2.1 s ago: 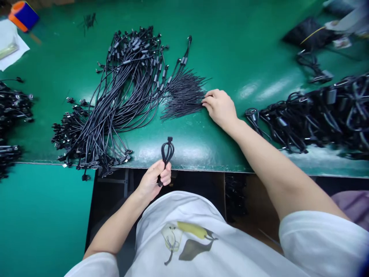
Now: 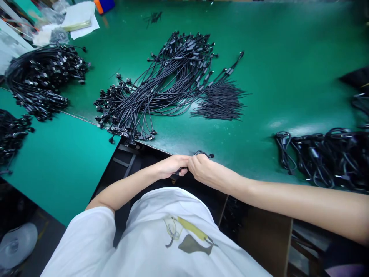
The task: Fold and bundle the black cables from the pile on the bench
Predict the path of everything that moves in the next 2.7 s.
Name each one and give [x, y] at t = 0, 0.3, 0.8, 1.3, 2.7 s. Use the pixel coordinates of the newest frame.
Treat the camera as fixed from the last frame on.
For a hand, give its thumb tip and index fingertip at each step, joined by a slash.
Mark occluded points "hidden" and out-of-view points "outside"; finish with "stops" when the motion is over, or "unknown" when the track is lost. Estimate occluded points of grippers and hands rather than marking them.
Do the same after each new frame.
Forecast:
black cable: [186, 165] [188, 161] [186, 151] [180, 161] [195, 143]
black twist tie: hidden hidden [188, 149] [181, 159] [193, 142]
left hand: [200, 164]/[193, 168] [196, 160]/[193, 164] [191, 153]/[195, 155] [185, 141]/[194, 149] [195, 129]/[195, 144]
right hand: [198, 166]/[200, 169] [196, 161]/[197, 164] [190, 146]/[195, 156] [184, 163]/[191, 171] [196, 155]/[207, 150]

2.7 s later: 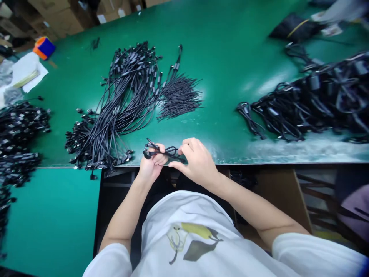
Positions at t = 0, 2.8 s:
left hand: [156, 140]/[162, 154] [95, 184]/[109, 171]
right hand: [168, 162]/[178, 153] [131, 181]/[144, 170]

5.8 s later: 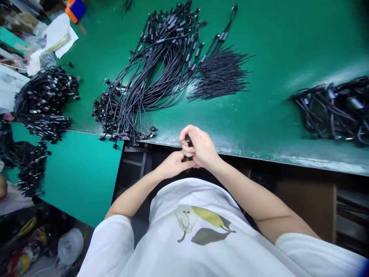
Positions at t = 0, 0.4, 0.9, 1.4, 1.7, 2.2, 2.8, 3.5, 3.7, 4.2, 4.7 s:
black cable: [187, 148] [194, 154] [196, 151] [207, 150] [202, 131] [202, 131] [191, 149] [184, 134] [191, 127] [195, 133] [190, 136]
black twist tie: hidden hidden hidden hidden [243, 87] [198, 131] [191, 134] [184, 136] [193, 129] [195, 133] [191, 135]
left hand: [199, 164]/[196, 167] [196, 152]/[201, 162] [200, 147]/[202, 158] [212, 149]/[210, 160] [205, 132]/[202, 142] [206, 131]/[208, 132] [198, 146]/[193, 153] [185, 131]/[186, 134] [189, 143]/[196, 147] [190, 146]/[196, 155] [194, 132]/[193, 120]
right hand: [189, 126]/[182, 139] [202, 118]/[191, 135] [196, 131]/[195, 135] [206, 138]/[212, 140] [246, 89]/[246, 89] [213, 138]/[207, 140] [197, 149]/[194, 148] [187, 135]/[193, 141] [194, 126]/[201, 136] [196, 133]/[205, 143] [193, 131]/[201, 142]

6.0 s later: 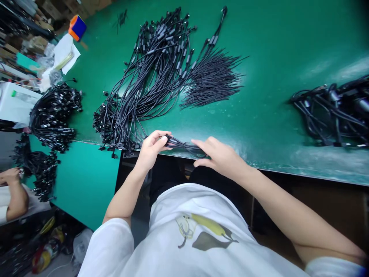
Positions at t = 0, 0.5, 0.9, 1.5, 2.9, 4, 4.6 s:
black cable: [183, 147] [189, 143] [195, 142] [315, 110] hidden hidden hidden
black cable: hidden hidden hidden hidden [135, 142] [170, 156] [197, 151]
left hand: [167, 137]/[170, 135] [185, 141]/[186, 137] [189, 135]/[191, 132] [142, 134]/[139, 125] [111, 145]/[118, 136] [148, 166]/[161, 166] [136, 164]/[142, 164]
right hand: [195, 156]/[192, 144] [195, 149]/[192, 137] [199, 148]/[198, 139] [330, 114]/outside [164, 150]/[154, 149] [180, 145]/[181, 139] [203, 151]/[217, 154]

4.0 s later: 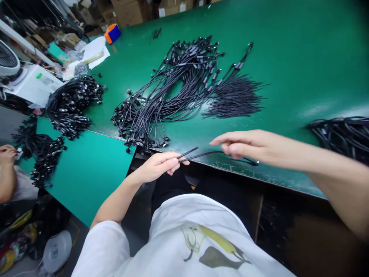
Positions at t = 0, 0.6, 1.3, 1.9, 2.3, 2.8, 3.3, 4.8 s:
black cable: [202, 155] [234, 153] [235, 153] [215, 148] [214, 157] [187, 132] [202, 144] [207, 162]
left hand: [181, 160]/[190, 164] [163, 158]/[168, 159] [183, 165]/[182, 175] [214, 167]/[215, 169] [210, 162]/[212, 172] [151, 130]/[163, 133] [209, 147]/[210, 152] [210, 178]/[209, 169]
right hand: [219, 144]/[210, 141] [238, 154]/[251, 160] unknown

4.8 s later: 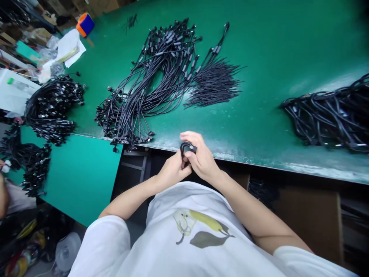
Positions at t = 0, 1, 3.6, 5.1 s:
black cable: [186, 153] [196, 151] [181, 160] [178, 157]
left hand: [192, 167]/[190, 158] [195, 150]/[195, 163] [181, 160]/[179, 164] [183, 146]/[189, 146]
right hand: [186, 153]/[181, 146] [196, 130]/[194, 133] unknown

